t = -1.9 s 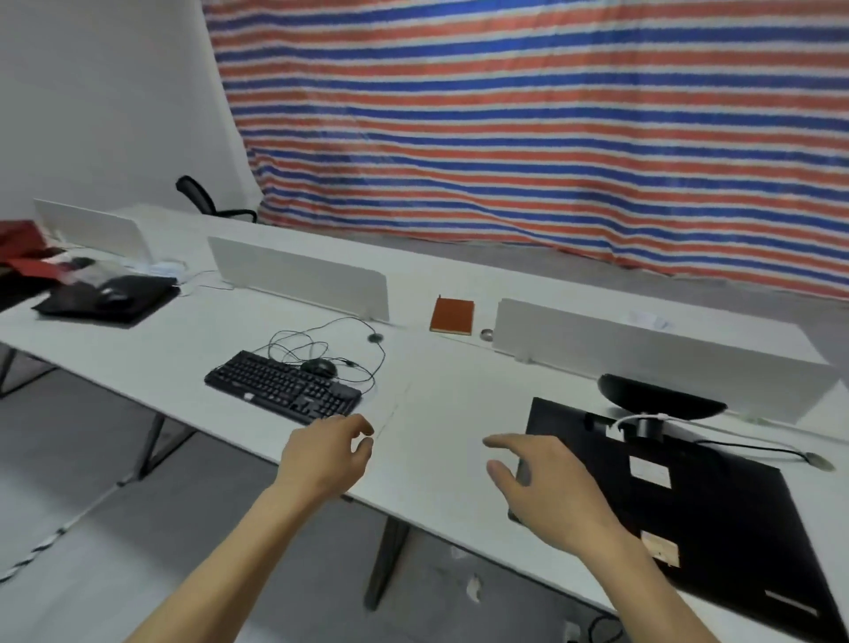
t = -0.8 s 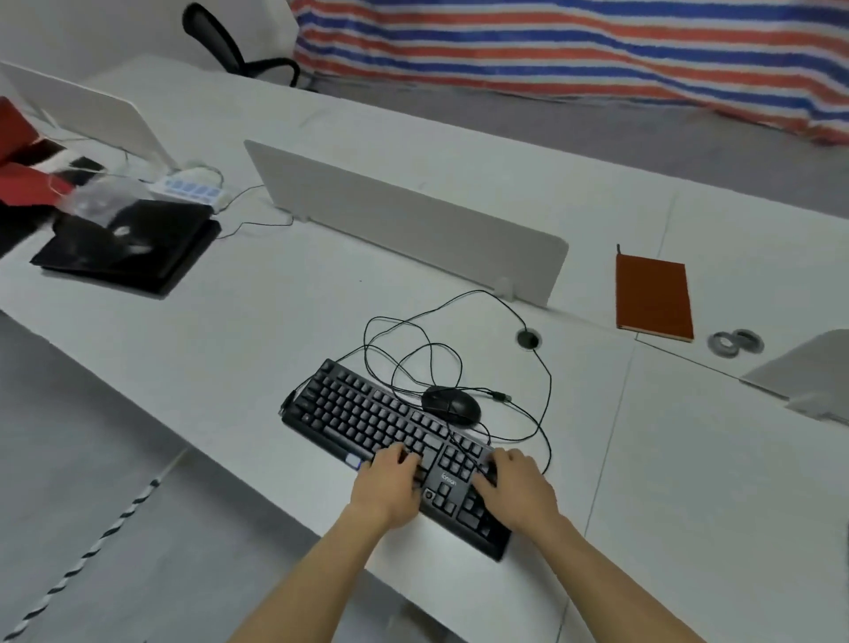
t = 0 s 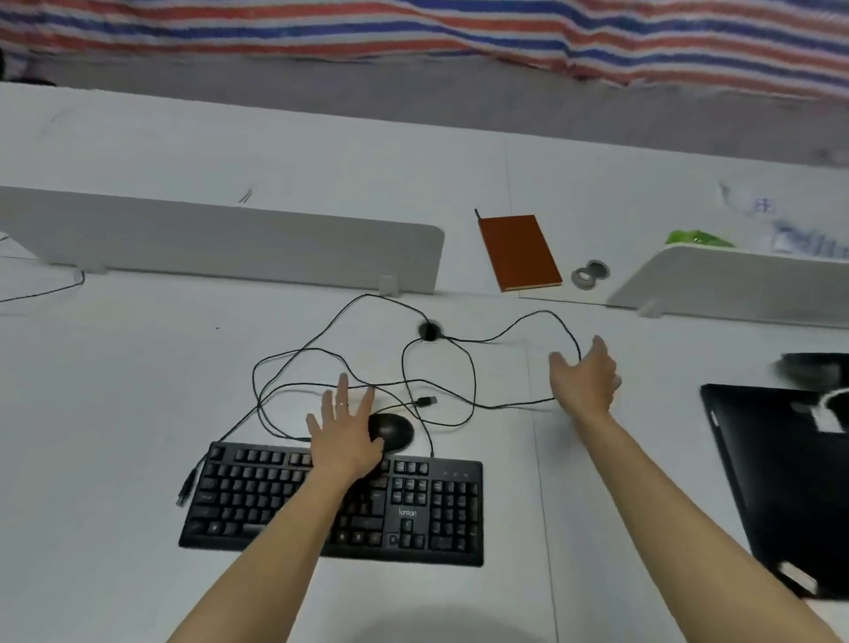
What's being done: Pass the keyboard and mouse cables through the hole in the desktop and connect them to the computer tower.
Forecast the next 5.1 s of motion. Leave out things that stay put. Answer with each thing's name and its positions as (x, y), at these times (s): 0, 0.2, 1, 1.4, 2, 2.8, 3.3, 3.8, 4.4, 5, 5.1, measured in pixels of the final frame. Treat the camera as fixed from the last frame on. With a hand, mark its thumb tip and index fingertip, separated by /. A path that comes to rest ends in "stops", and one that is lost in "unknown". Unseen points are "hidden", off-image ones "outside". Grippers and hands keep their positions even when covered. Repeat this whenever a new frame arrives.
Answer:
black keyboard and mouse cables: (418, 371) (400, 380) (391, 405) (419, 365) (435, 375) (454, 391) (448, 386) (462, 393) (491, 374) stops
left hand: (383, 436)/(366, 387) (371, 423)/(352, 394) (346, 435)/(355, 433) (392, 339)/(405, 340) (397, 426)/(395, 409) (324, 389)/(350, 393) (334, 441)/(343, 430) (376, 376)/(389, 367) (425, 298)/(439, 299) (447, 326)/(445, 334) (481, 372)/(479, 387)
right hand: (562, 352)/(594, 341) (487, 428)/(507, 410) (431, 466)/(432, 463) (424, 373)/(413, 389) (463, 402)/(451, 403) (486, 435)/(486, 413) (424, 423)/(424, 405) (426, 424)/(425, 432) (430, 369)/(420, 373) (554, 342)/(555, 366) (574, 334)/(575, 351)

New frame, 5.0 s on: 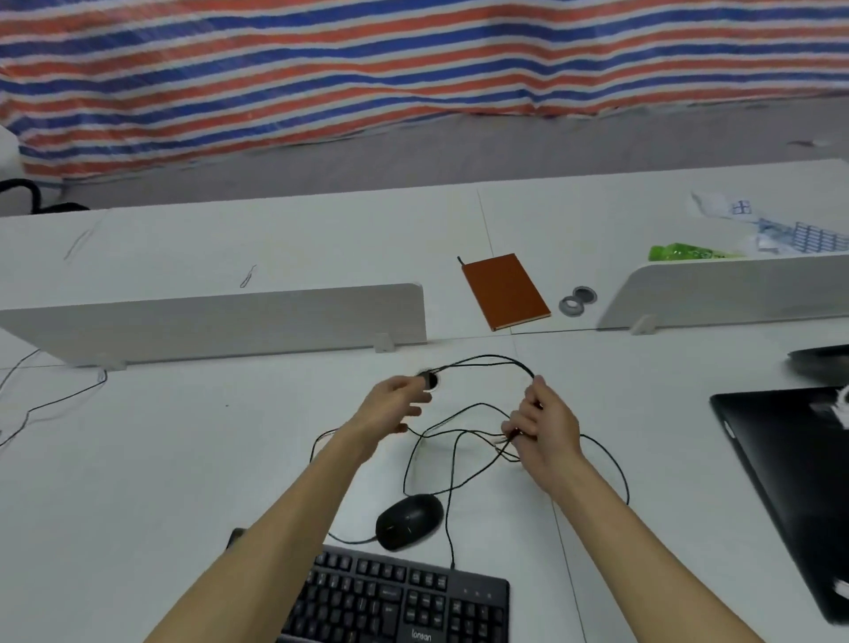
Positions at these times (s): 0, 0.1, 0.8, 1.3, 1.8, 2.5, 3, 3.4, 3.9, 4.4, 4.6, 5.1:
black keyboard: (365, 603) (365, 603) (365, 603) (365, 603) (365, 603) (365, 603) (365, 603) (365, 603) (353, 611) (355, 602) (351, 595) (376, 572)
black wired mouse: (409, 521) (409, 521) (409, 521) (409, 521) (409, 521) (409, 521) (409, 521) (409, 521) (409, 521) (409, 521) (411, 504) (452, 467)
black keyboard and mouse cables: (478, 424) (484, 422) (572, 355) (630, 391) (663, 334) (633, 374) (660, 426) (606, 448) (615, 472) (604, 488) (595, 473) (603, 451)
left hand: (427, 378)/(429, 385) (466, 418)/(470, 432) (518, 341)/(498, 368) (618, 350)/(610, 374) (585, 349)/(573, 378) (499, 389)/(487, 418) (555, 430)/(547, 454) (464, 522)/(440, 541) outside/(438, 556) (447, 544)/(428, 534) (451, 456)/(448, 494) (465, 443)/(463, 469)
right hand: (531, 379)/(533, 403) (550, 368)/(549, 386) (729, 351)/(751, 352) (631, 331)/(588, 352) (682, 316)/(665, 340) (707, 358)/(700, 353) (542, 402)/(526, 446) (603, 440)/(602, 447) (609, 504)/(612, 524) (613, 533)/(614, 546) (633, 496)/(638, 520) (673, 408)/(703, 412)

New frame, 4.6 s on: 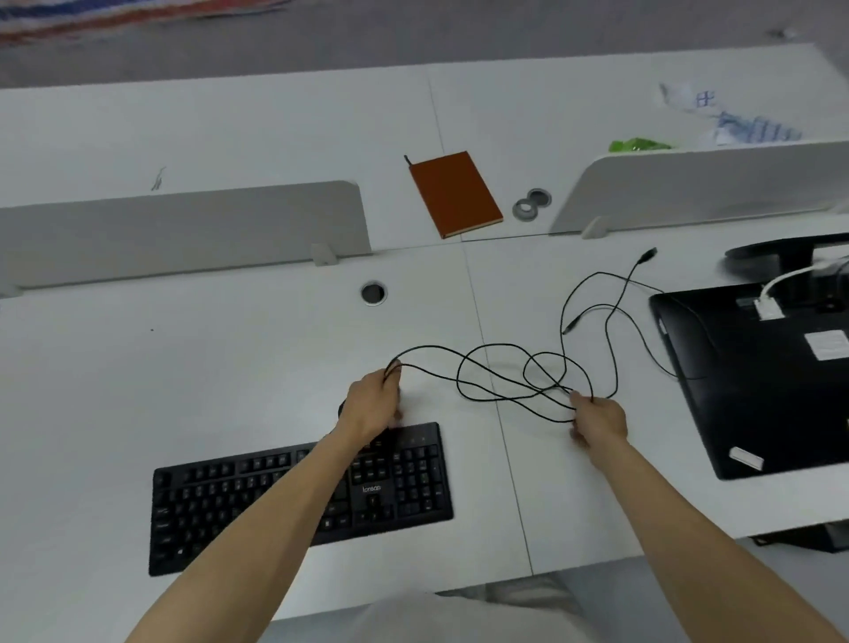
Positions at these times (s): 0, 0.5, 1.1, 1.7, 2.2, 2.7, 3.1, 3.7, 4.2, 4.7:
black keyboard: (301, 496) (326, 474) (326, 474) (365, 498) (719, 566) outside outside outside outside outside
black wired mouse: (361, 411) (407, 373) (393, 380) (431, 389) hidden hidden hidden hidden outside hidden
black keyboard and mouse cables: (537, 371) (547, 351) (527, 367) (593, 401) outside outside outside outside outside outside
left hand: (396, 363)/(395, 399) (413, 350)/(411, 376) (415, 386)/(377, 383) (465, 301)/(458, 343) (826, 272)/(766, 323) outside outside outside outside outside
right hand: (571, 390)/(574, 409) (617, 307)/(643, 310) (614, 335)/(625, 332) outside/(837, 328) outside outside outside outside outside outside

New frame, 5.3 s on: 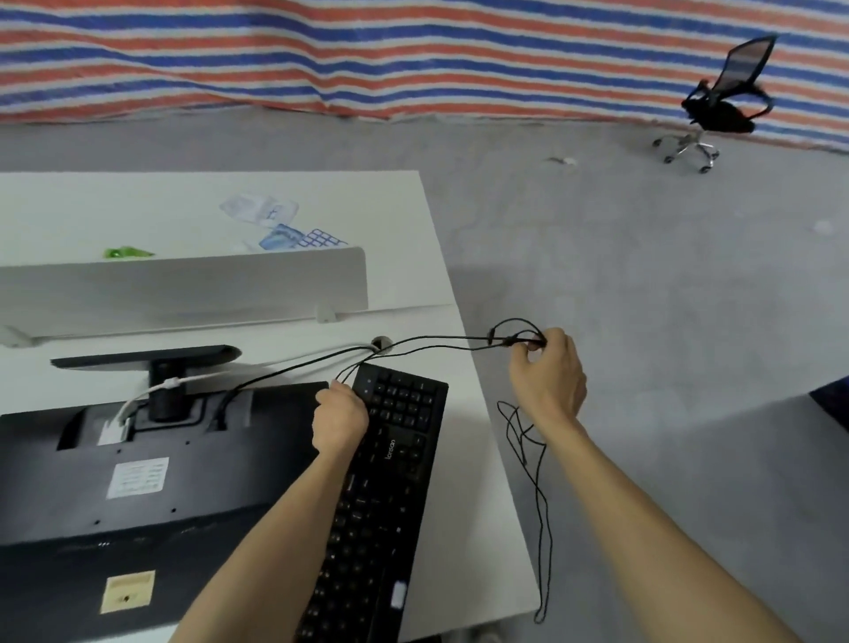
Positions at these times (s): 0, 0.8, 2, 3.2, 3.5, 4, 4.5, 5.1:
black keyboard: (374, 510) (404, 530) (417, 487) stops
black keyboard and mouse cables: (504, 358) (458, 373) (464, 385) (439, 356) (429, 352) (402, 340) (427, 341) (405, 338)
left hand: (332, 383)/(325, 404) (383, 384)/(372, 401) (371, 352)/(352, 325) (394, 371)/(401, 392) (373, 372)/(375, 392) (369, 325)/(374, 352) (371, 349)/(356, 344) (378, 362)/(358, 341)
right hand: (527, 344)/(536, 345) (477, 387)/(493, 387) (486, 313)/(474, 322) (448, 328)/(449, 342) (452, 322)/(456, 340) (425, 336)/(419, 350) (423, 304)/(417, 312) (409, 316)/(402, 324)

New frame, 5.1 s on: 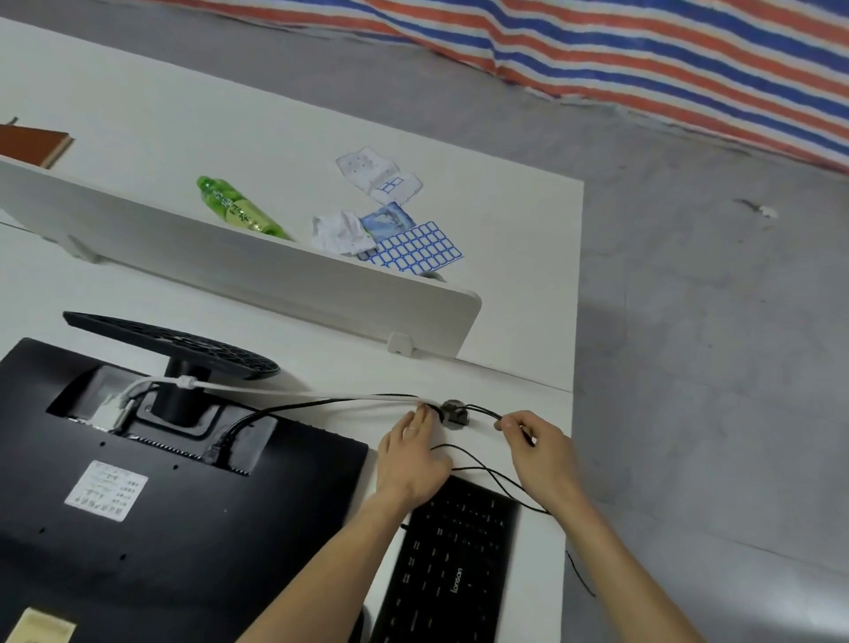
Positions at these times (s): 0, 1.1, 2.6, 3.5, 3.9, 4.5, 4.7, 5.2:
black keyboard and mouse cables: (491, 451) (504, 458) (551, 447) (550, 457) (549, 438) (516, 442) (527, 448) (497, 443)
left hand: (441, 450)/(427, 403) (435, 450)/(442, 441) (522, 439)/(513, 404) (455, 410)/(449, 417) (459, 405)/(454, 393) (450, 414)/(451, 408) (513, 441)/(521, 425) (415, 414)/(425, 415)
right hand: (509, 420)/(495, 428) (519, 455)/(522, 469) (564, 451)/(563, 472) (598, 441)/(600, 466) (583, 407)/(572, 421) (557, 447)/(564, 465) (540, 441)/(541, 454) (585, 455)/(585, 447)

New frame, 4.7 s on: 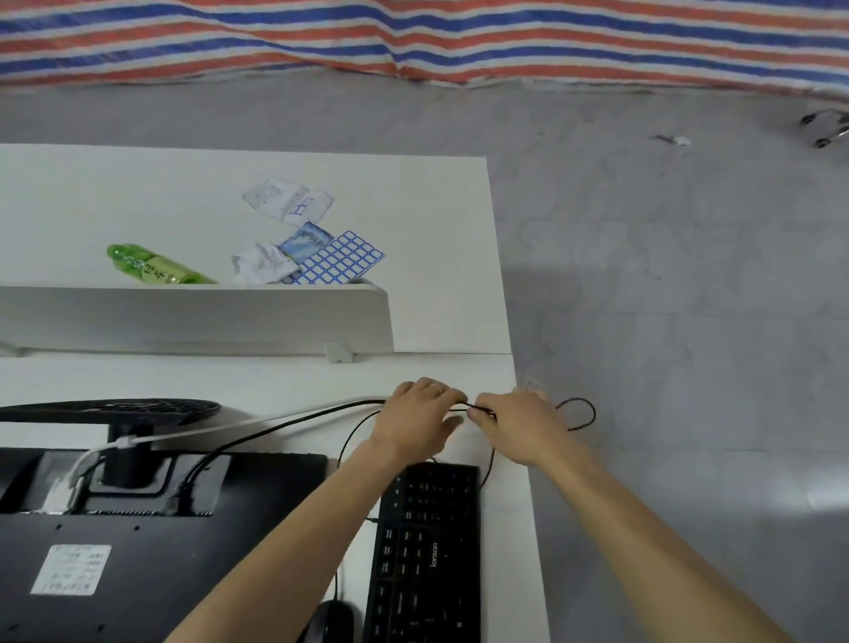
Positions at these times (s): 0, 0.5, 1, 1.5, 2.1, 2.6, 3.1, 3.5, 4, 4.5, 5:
black keyboard and mouse cables: (471, 414) (447, 418) (464, 414) (432, 411) (430, 434) stops
left hand: (452, 411)/(458, 394) (362, 413)/(373, 411) (430, 413)/(432, 407) (365, 395)/(365, 402) (368, 437)/(363, 404) outside outside outside outside outside (385, 602)/(393, 579)
right hand: (472, 403)/(480, 416) (518, 405)/(520, 398) (513, 410)/(518, 385) (545, 444)/(526, 441) (530, 477)/(535, 457) outside outside outside outside outside outside

